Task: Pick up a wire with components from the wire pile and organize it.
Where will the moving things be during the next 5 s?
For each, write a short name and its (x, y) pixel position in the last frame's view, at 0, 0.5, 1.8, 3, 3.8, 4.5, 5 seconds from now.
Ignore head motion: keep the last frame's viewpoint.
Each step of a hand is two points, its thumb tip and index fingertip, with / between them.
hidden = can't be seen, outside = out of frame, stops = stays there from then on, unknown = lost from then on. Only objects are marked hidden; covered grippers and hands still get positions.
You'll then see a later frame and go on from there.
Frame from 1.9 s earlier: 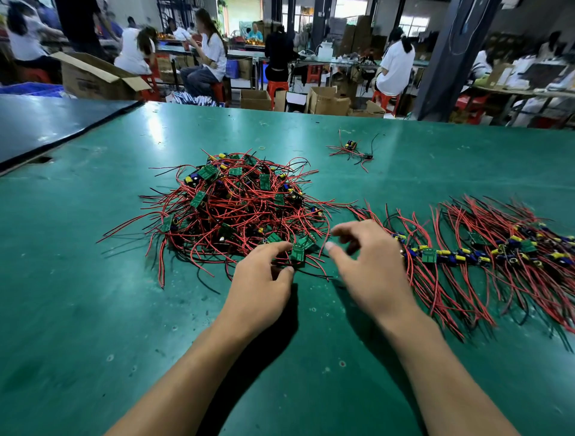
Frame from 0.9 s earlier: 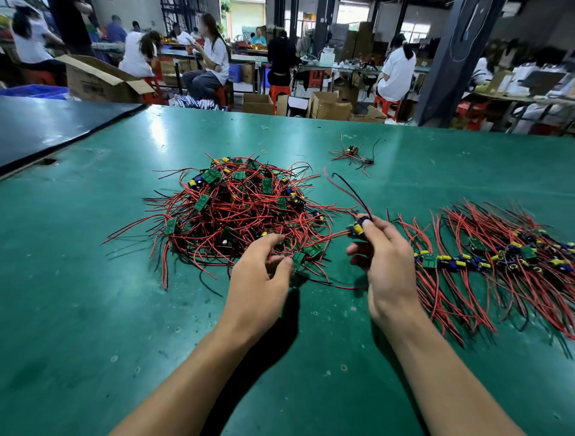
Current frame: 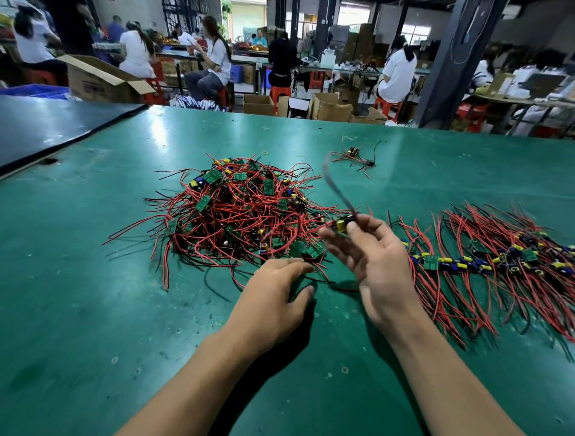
small circuit board with red and black wires: (344, 225) (330, 242) (355, 223) (369, 222) (322, 266) (315, 298) (308, 301)
left hand: (312, 284)/(312, 262) (290, 267)/(294, 249) (304, 268)/(298, 238) (299, 268)/(311, 250) (322, 256)/(329, 263) (324, 282)/(331, 281) (318, 280)/(326, 284)
right hand: (353, 224)/(355, 219) (334, 242)/(338, 237) (359, 221)/(350, 213) (374, 217)/(369, 206) (318, 249)/(317, 258) (309, 260)/(324, 266) (306, 258)/(299, 261)

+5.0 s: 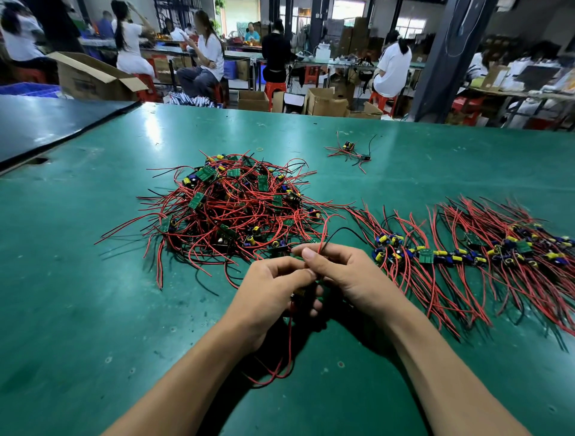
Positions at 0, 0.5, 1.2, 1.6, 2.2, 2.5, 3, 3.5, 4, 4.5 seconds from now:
small circuit board with red and black wires: (303, 297) (306, 303) (295, 298) (303, 305) (303, 304) (295, 300) (298, 304) (299, 306) (296, 301) (300, 309)
left hand: (313, 275)/(321, 279) (322, 281)/(322, 288) (311, 265)/(311, 275) (322, 277)/(318, 289) (321, 274)/(319, 285) (312, 269)/(315, 282) (319, 274)/(315, 287) (320, 277)/(318, 290) (315, 271)/(315, 284) (324, 278)/(327, 286)
right hand: (300, 254)/(293, 257) (323, 228)/(323, 254) (307, 252)/(307, 261) (314, 236)/(315, 257) (344, 218)/(341, 248) (321, 234)/(310, 247) (340, 223)/(331, 238) (353, 219)/(347, 243) (318, 233)/(306, 250) (355, 223)/(359, 235)

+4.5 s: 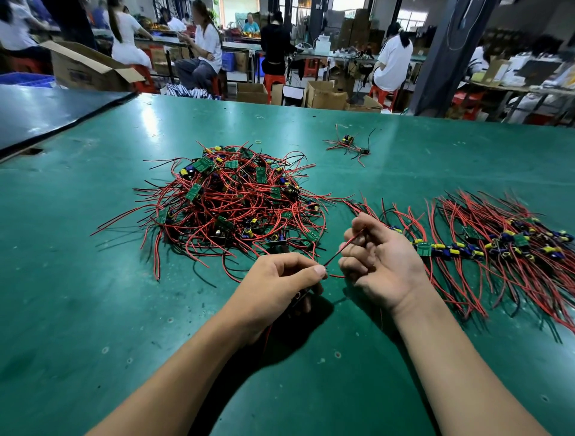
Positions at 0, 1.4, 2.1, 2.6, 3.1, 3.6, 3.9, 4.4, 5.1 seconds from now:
small circuit board with red and black wires: (298, 300) (323, 237) (320, 262) (312, 271) (304, 283) (302, 297) (300, 298) (299, 305) (295, 301)
left hand: (322, 269)/(325, 278) (309, 242)/(317, 257) (316, 250)/(330, 261) (312, 258)/(319, 261) (313, 260)/(318, 264) (320, 274)/(318, 278) (316, 271)/(322, 274) (315, 267)/(320, 275) (315, 261)/(318, 271)
right hand: (354, 215)/(358, 226) (324, 228)/(322, 248) (307, 247)/(294, 243) (307, 240)/(296, 247) (299, 246)/(287, 250) (321, 233)/(309, 242) (314, 223)/(297, 240) (302, 230)/(295, 253) (313, 219)/(305, 241)

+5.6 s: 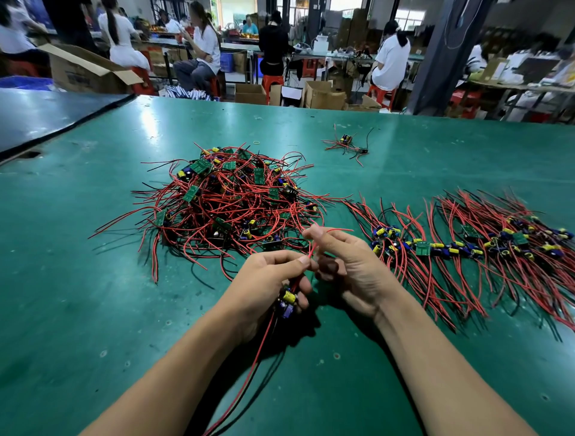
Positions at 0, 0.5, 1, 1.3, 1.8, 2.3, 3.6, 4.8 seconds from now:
small circuit board with red and black wires: (287, 302) (282, 304) (287, 303) (289, 301) (289, 299) (292, 300) (298, 301) (291, 273)
left hand: (310, 259)/(315, 268) (313, 264)/(317, 276) (310, 263)/(316, 272) (310, 262)/(314, 271) (311, 261)/(318, 271) (314, 264)/(317, 276) (315, 268)/(314, 278) (266, 219)/(302, 236)
right hand: (310, 231)/(303, 236) (316, 225)/(304, 224) (298, 240)/(284, 255) (307, 230)/(292, 247) (318, 221)/(288, 231) (320, 225)/(298, 236) (319, 225)/(300, 243) (322, 218)/(308, 241)

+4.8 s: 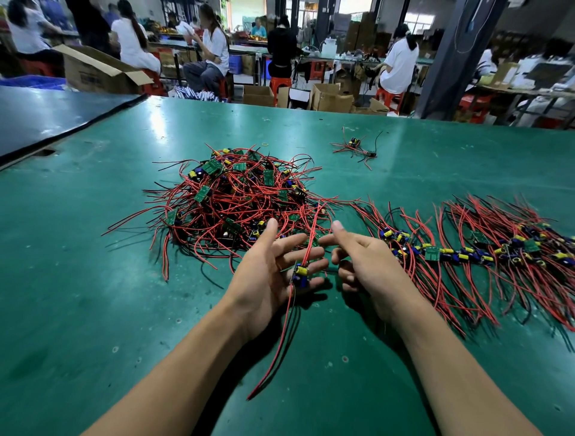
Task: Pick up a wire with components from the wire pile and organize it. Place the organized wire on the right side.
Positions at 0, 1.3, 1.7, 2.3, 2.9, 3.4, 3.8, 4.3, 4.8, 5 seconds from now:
small circuit board with red and black wires: (301, 275) (337, 245) (386, 239) (400, 237) stops
small circuit board with red and black wires: (282, 247) (282, 247) (282, 247) (282, 247) (282, 247) (301, 238) (307, 250) (310, 265) (322, 287) (317, 290)
bunch of straightened wired circuit boards: (488, 258) (488, 258) (488, 258) (503, 256) stops
left hand: (277, 220)/(311, 238) (264, 216)/(305, 230) (292, 226)/(317, 247) (298, 240)/(313, 254) (317, 262)/(321, 275) (307, 244)/(302, 230) (305, 238)/(317, 242) (321, 251)/(317, 247) (331, 280)/(325, 274) (330, 274)/(336, 268)
right hand: (332, 221)/(317, 244) (341, 232)/(341, 235) (360, 234)/(359, 229) (361, 245)/(381, 226) (317, 253)/(315, 240) (349, 225)/(343, 209) (346, 221)/(352, 220) (321, 235)/(310, 250) (324, 244)/(316, 229) (323, 244)/(318, 238)

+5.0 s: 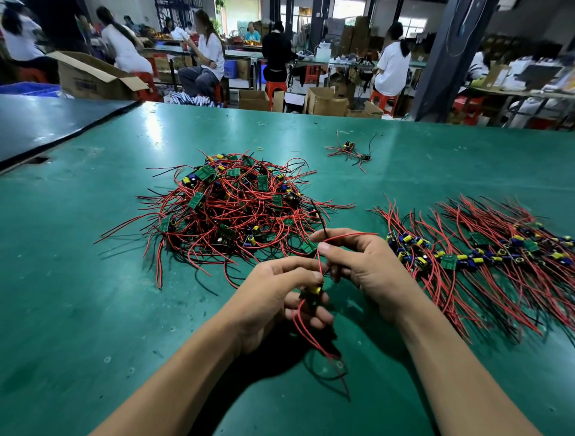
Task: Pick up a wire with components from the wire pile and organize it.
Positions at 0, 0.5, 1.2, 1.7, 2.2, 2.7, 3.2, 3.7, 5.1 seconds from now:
small circuit board with red and black wires: (311, 296) (306, 293) (302, 291) (303, 292) (304, 297) (299, 300) (301, 302) (294, 307) (304, 294)
left hand: (324, 279)/(329, 273) (320, 267)/(326, 277) (310, 269)/(320, 275) (312, 270)/(317, 279) (315, 267)/(323, 272) (310, 275)/(312, 287) (318, 275)/(318, 283) (318, 271)/(326, 279) (319, 276)/(319, 275)
right hand: (316, 249)/(311, 243) (318, 251)/(309, 243) (297, 252)/(284, 259) (308, 236)/(296, 241) (300, 236)/(282, 257) (295, 249)/(286, 267) (315, 231)/(313, 247) (318, 225)/(313, 256) (310, 242)/(295, 255)

